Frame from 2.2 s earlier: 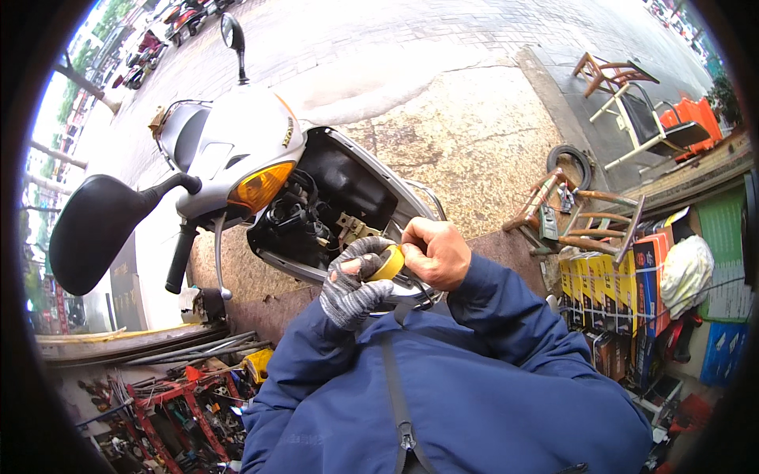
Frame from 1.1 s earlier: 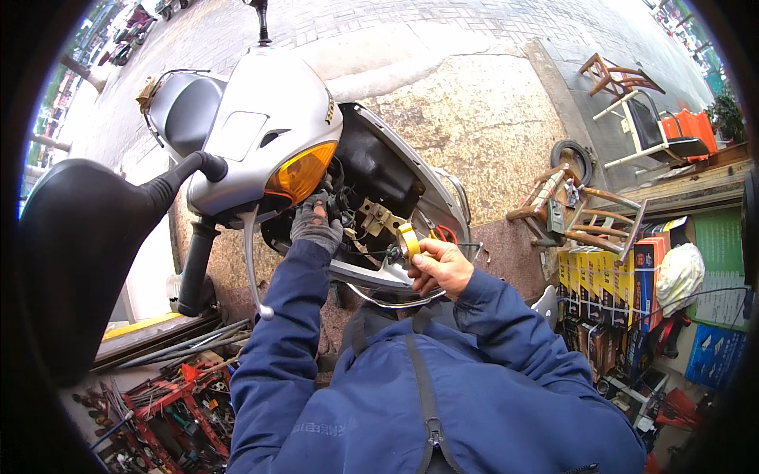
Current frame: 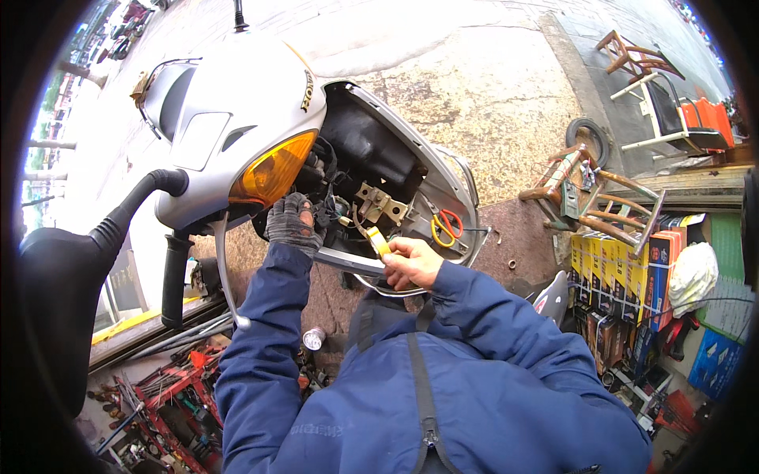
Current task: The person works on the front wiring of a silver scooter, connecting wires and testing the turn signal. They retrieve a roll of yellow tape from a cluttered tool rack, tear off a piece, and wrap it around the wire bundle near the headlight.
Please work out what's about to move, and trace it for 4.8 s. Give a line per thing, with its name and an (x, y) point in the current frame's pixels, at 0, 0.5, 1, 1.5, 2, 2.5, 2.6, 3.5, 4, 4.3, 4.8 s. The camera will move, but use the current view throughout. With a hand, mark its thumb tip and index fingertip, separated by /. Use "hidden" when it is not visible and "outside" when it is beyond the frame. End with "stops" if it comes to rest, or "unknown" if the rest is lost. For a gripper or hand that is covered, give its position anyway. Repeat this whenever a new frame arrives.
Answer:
roll of yellow tape: (378, 243) (352, 204) (357, 202) (343, 204) (357, 237) (341, 240) (339, 241) (338, 237) (339, 235) (338, 234) (342, 230)
black ignition switch with keys and wires: hidden (329, 220) (327, 227) (318, 246) (321, 261) (317, 265) (315, 266) (319, 259) stops
left hand: (319, 226)/(305, 206) (324, 226)/(312, 210) (333, 236)/(319, 213) (333, 260)/(321, 241) (317, 252)/(320, 249) (301, 258)/(322, 247) (300, 258)/(321, 246) (308, 261)/(322, 237) (310, 258)/(316, 235) (312, 254)/(319, 239) (315, 250)/(317, 236)
right hand: (383, 257)/(380, 257) (329, 219)/(344, 212) (334, 220)/(348, 204) (324, 220)/(332, 212) (358, 245)/(360, 245) (342, 252)/(339, 239) (339, 251)/(338, 240) (335, 246)/(335, 241) (335, 246)/(336, 238) stops

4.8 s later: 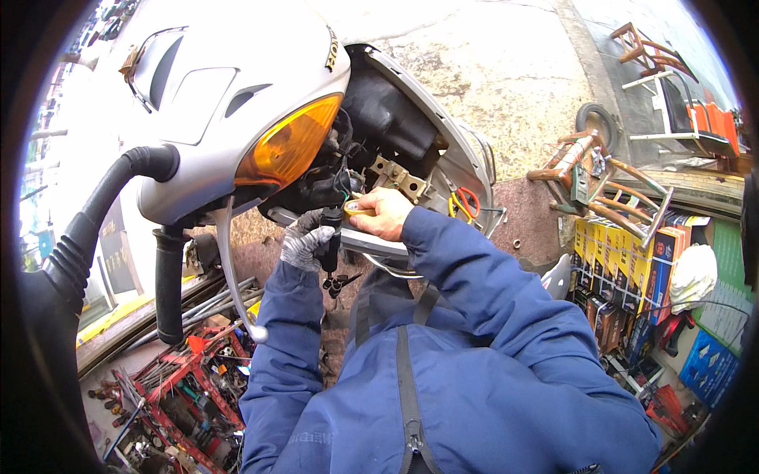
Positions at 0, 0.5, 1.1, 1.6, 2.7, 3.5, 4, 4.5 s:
roll of yellow tape: (358, 209) (360, 213) (364, 221) (356, 230) (322, 202) (321, 193) (319, 191) (328, 200)
black ignition switch with keys and wires: (330, 237) (328, 234) (338, 231) (340, 228) (359, 228) (350, 225) (345, 226) (338, 228)
left hand: (327, 231)/(329, 214) (331, 227)/(328, 209) (341, 222)/(336, 207) (344, 216)/(336, 206) (355, 219)/(353, 212) (350, 233)/(343, 215) (346, 226)/(339, 210) (347, 233)/(331, 209)
right hand: (351, 222)/(352, 213) (356, 228)/(361, 220) (356, 239)/(356, 228) (359, 252)/(350, 231) (324, 225)/(331, 213) (317, 210)/(328, 200) (316, 207)/(330, 197) (343, 184)/(349, 182)

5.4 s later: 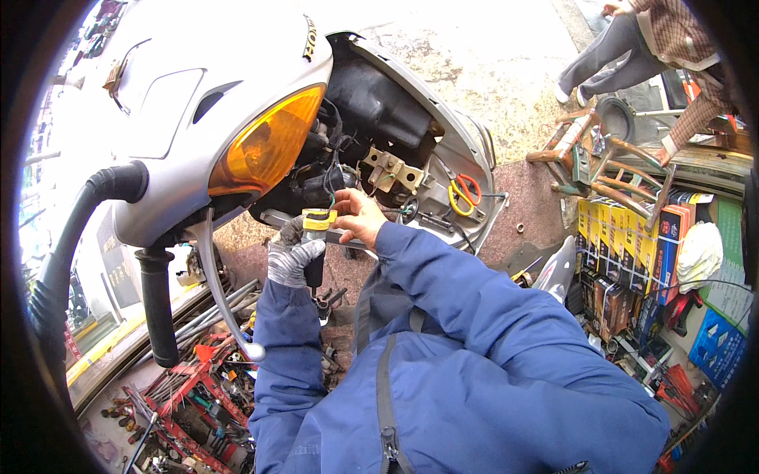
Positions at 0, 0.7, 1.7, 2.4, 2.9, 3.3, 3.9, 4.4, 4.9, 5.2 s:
roll of yellow tape: (331, 218) (352, 217) (352, 224) (308, 200) (304, 191) (311, 188) (313, 193) (315, 196) (318, 200) (324, 210)
black ignition switch with keys and wires: (314, 246) (314, 245) (336, 232) (345, 220) (345, 222) (343, 223) (335, 220) (305, 238) (293, 241) (294, 240)
left hand: (319, 246)/(311, 218) (317, 243)/(314, 217) (345, 229)/(328, 215) (343, 220)/(337, 212) (343, 217)/(347, 202) (346, 231)/(341, 211) (334, 227)/(323, 202) (313, 236)/(299, 207) (298, 239)/(294, 211) (295, 237)/(297, 212)
right hand: (333, 220)/(331, 197) (354, 233)/(357, 225) (361, 242)/(355, 227) (312, 224)/(320, 198) (304, 213)/(317, 194) (305, 208)/(324, 188) (293, 195)/(312, 185) (332, 212)/(327, 192) (321, 215)/(323, 195) (317, 224)/(318, 208)

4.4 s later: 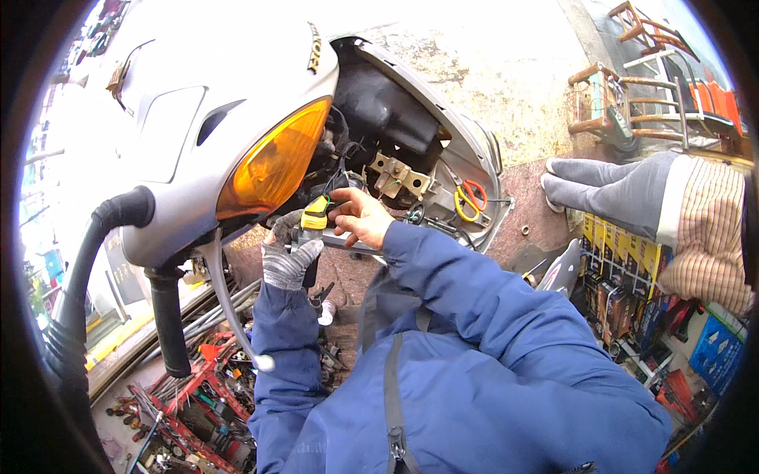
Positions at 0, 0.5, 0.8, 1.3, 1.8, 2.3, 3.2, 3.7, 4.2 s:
roll of yellow tape: (320, 204) (323, 207) (329, 217) (338, 230) (347, 230) (350, 228) (315, 202) (308, 196) (307, 205)
black ignition switch with keys and wires: (311, 246) (299, 250) (299, 249) (302, 249) (306, 248) (324, 235) (350, 226) (347, 228) (338, 237)
left hand: (319, 244)/(304, 215) (303, 249)/(299, 220) (300, 247)/(302, 220) (300, 245)/(305, 224) (309, 242)/(306, 218) (332, 239)/(319, 222) (344, 229)/(344, 220) (343, 231)/(345, 219) (342, 242)/(338, 222)
right hand: (338, 220)/(332, 200) (326, 223)/(329, 202) (322, 231)/(323, 214) (332, 244)/(335, 237) (349, 248)/(352, 236) (358, 245)/(358, 230) (327, 229)/(334, 203) (308, 219)/(317, 196) (306, 222)/(320, 205)

